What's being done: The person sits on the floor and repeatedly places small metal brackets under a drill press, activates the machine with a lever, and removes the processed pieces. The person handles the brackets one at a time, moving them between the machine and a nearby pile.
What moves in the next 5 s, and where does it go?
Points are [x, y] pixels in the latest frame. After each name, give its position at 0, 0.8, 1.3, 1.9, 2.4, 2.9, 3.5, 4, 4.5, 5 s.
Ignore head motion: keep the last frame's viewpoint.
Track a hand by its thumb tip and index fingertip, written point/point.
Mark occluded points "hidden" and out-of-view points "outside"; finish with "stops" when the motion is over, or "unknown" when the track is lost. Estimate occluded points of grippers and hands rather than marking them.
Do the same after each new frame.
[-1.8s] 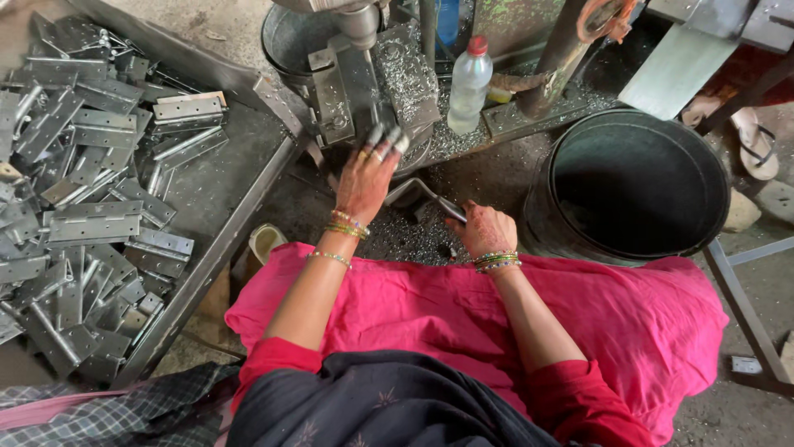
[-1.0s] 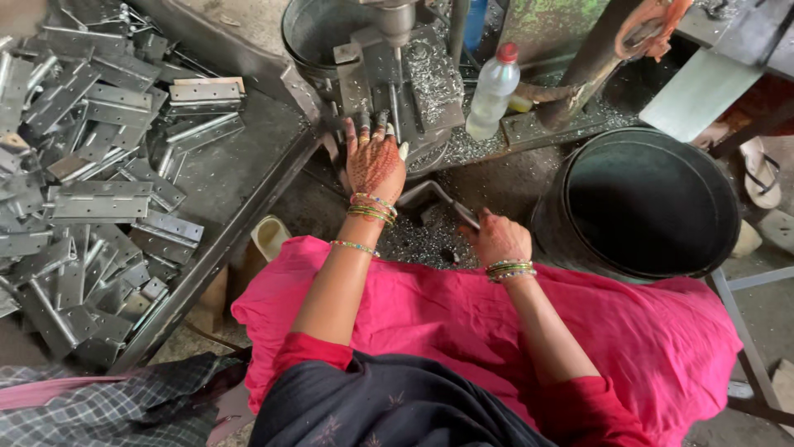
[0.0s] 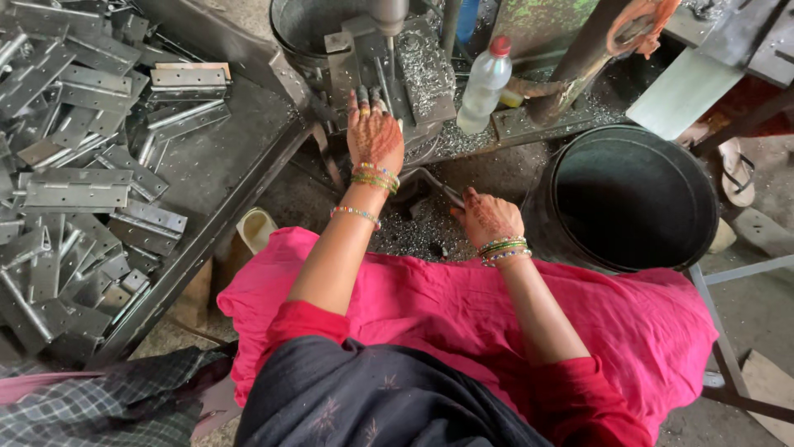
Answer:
steel hinge: [378, 79] [382, 88] [376, 84] [376, 85] [376, 77] [374, 75] [374, 79] [369, 70] [373, 62] [369, 54]
left hand: [402, 121]/[381, 100] [398, 122]/[379, 109] [391, 119]/[374, 108] [384, 126]/[373, 123] [384, 120]/[372, 117] [386, 119]/[367, 111] [382, 118]/[373, 103] [374, 105]/[370, 98] [379, 98]/[375, 101] [367, 76]/[363, 84]
right hand: [455, 212]/[471, 203] [451, 213]/[471, 207] [448, 218]/[472, 221] [446, 220]/[470, 224] [446, 217]/[472, 225] [446, 214]/[473, 221] [442, 216]/[468, 223] [446, 217]/[472, 224] [447, 218]/[472, 228] [444, 220]/[467, 222]

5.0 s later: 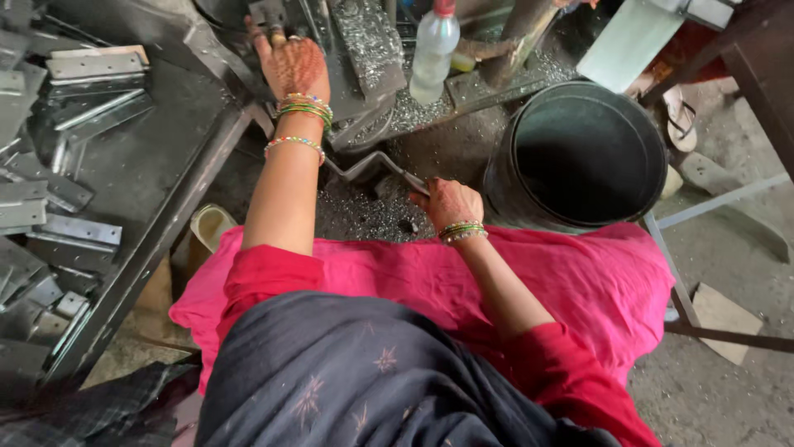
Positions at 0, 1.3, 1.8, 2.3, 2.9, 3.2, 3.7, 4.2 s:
steel hinge: [306, 20] [312, 34] hidden hidden hidden [323, 62] [346, 87] [384, 78]
left hand: [308, 46]/[305, 56] [310, 69]/[305, 66] [306, 55]/[303, 61] [296, 24]/[293, 29] [299, 40]/[298, 46] [341, 102]/[319, 84] [338, 92]/[325, 86] [372, 138]/[357, 94]
right hand: [409, 198]/[434, 196] [411, 183]/[439, 187] [415, 200]/[437, 198] [410, 196]/[430, 192] [408, 191]/[434, 191] [415, 197]/[439, 183] [425, 194]/[444, 182] [426, 195]/[445, 186]

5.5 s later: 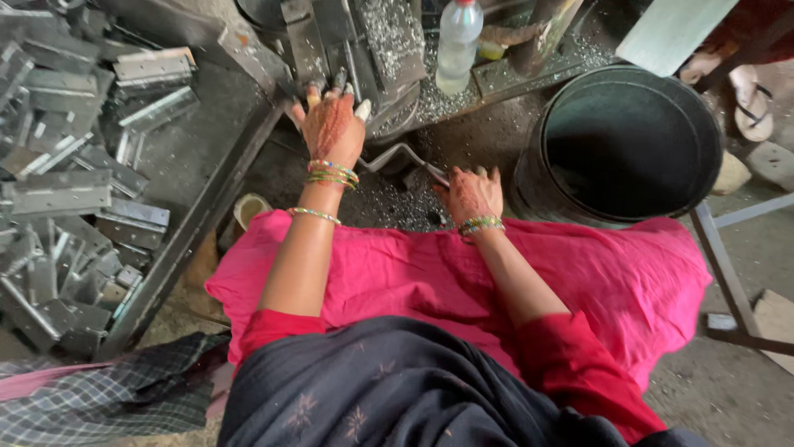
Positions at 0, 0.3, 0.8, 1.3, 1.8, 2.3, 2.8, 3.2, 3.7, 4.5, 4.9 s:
steel hinge: [351, 71] [350, 72] [353, 67] [355, 78] [354, 68] [344, 48] [340, 46] [348, 61] [347, 62] [344, 37] [341, 27]
left hand: [362, 106]/[349, 96] [365, 111]/[352, 100] [358, 102]/[353, 100] [373, 107]/[359, 102] [379, 98]/[362, 91] [363, 82]/[354, 88] [353, 86]/[344, 92] [357, 103]/[348, 105] [354, 100]/[351, 104] [347, 70]/[343, 72] [340, 39]/[336, 48]
right hand: [436, 189]/[457, 183] [435, 188]/[457, 184] [437, 183]/[462, 179] [441, 192]/[465, 191] [437, 179]/[459, 176] [431, 184]/[456, 181] [428, 185]/[454, 181] [435, 182]/[461, 177] [436, 188]/[465, 184] [431, 189]/[456, 184] [437, 196]/[461, 199]

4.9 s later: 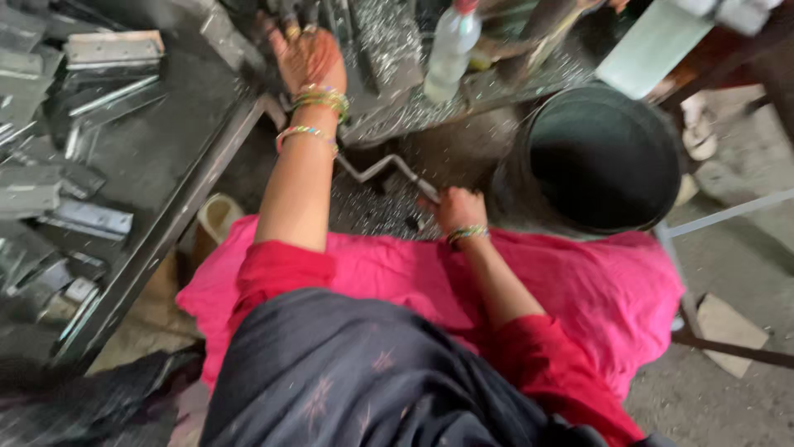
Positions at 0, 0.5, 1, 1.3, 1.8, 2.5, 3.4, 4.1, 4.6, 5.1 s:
bent metal lever handle: [407, 171] [373, 173] [363, 177] [352, 174] [354, 162] [357, 158] [419, 186] [444, 190] stops
steel hinge: [326, 22] [171, 123] hidden hidden hidden hidden hidden hidden hidden hidden
steel hinge: [113, 52] [113, 52] [113, 52] [113, 52] [122, 48] [149, 91] [120, 149] [404, 172] [458, 187] [445, 185]
long steel hinge: hidden hidden outside [10, 187] hidden hidden hidden hidden hidden hidden
left hand: [325, 35]/[319, 43] [187, 129]/[169, 119] [115, 188]/[62, 214] [131, 177]/[105, 178] [145, 63]/[124, 44] [183, 105]/[137, 76] [147, 161]/[116, 143] [376, 200]/[378, 182] [437, 207]/[439, 189] [414, 220]/[434, 187]
right hand: [421, 204]/[443, 208] [423, 192]/[445, 181] [424, 188]/[442, 175] [422, 191]/[438, 181] [424, 189]/[440, 178] [419, 194]/[442, 190] [423, 205]/[440, 195] [429, 206]/[440, 190] [456, 188]/[442, 189] [467, 177]/[448, 181]

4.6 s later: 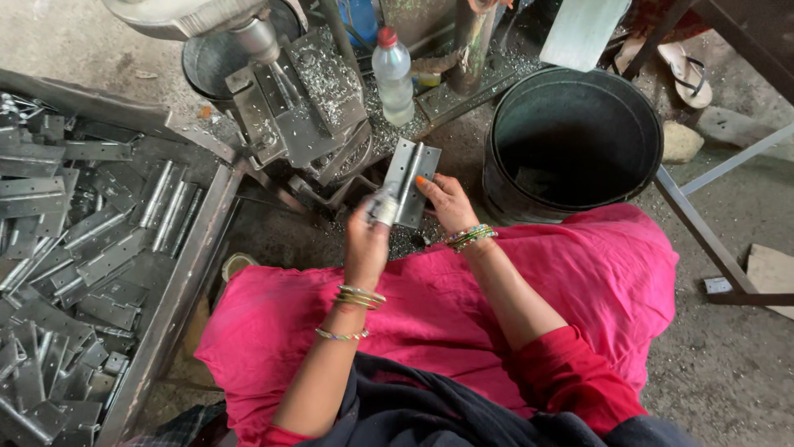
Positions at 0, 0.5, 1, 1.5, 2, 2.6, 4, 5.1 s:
bent metal lever handle: [366, 184] [366, 184] [368, 178] [351, 183] [346, 185] [350, 190] [337, 186] [342, 189]
steel hinge: [408, 181] [391, 183] [299, 129] [287, 125] [275, 118] [255, 104] [267, 109] [282, 147]
left hand: [392, 204]/[396, 187] [381, 221]/[390, 187] [313, 168]/[314, 148] [317, 149]/[297, 140] [313, 133]/[294, 131] [305, 134]/[285, 125] [298, 120]/[282, 109] [320, 169]/[294, 151]
right hand: [425, 183]/[414, 187] [433, 170]/[418, 177] [396, 193]/[408, 174] [405, 209]/[407, 189] [398, 200]/[411, 190] [396, 214]/[411, 203] [391, 215]/[402, 179] [395, 209]/[406, 186]

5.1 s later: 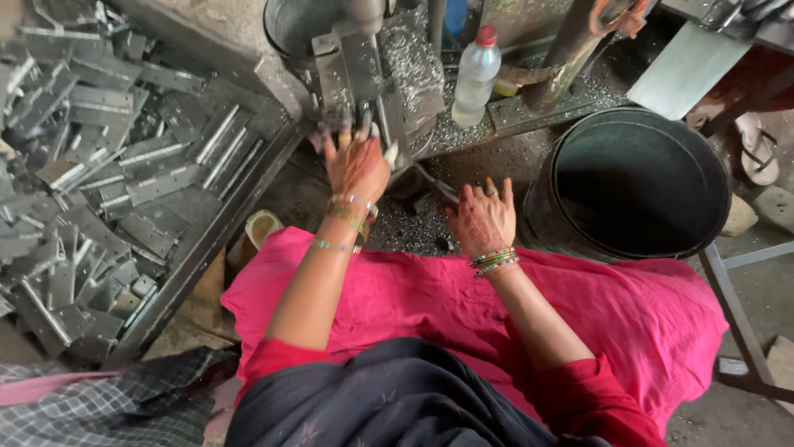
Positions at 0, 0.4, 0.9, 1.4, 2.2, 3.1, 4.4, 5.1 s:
bent metal lever handle: [428, 178] [427, 180] [428, 181] [427, 183] [430, 190] [429, 187] [418, 166] [414, 168]
steel hinge: [382, 122] [376, 99] [374, 100] [373, 97] [370, 93] [364, 64] hidden hidden
steel hinge: [218, 134] [218, 134] [218, 134] [218, 134] [218, 134] [218, 134] [229, 121] [203, 133]
left hand: [390, 152]/[369, 128] [380, 117]/[370, 112] [380, 114]/[368, 100] [384, 130]/[373, 128] [376, 120]/[365, 118] [352, 77]/[346, 78] [248, 136]/[194, 130] [229, 131]/[200, 129]
right hand: [451, 209]/[467, 190] [448, 209]/[466, 191] [452, 210]/[471, 199] [454, 210]/[470, 197] [445, 218]/[464, 212] [445, 216]/[465, 212] [446, 188]/[459, 181] [444, 189]/[457, 183]

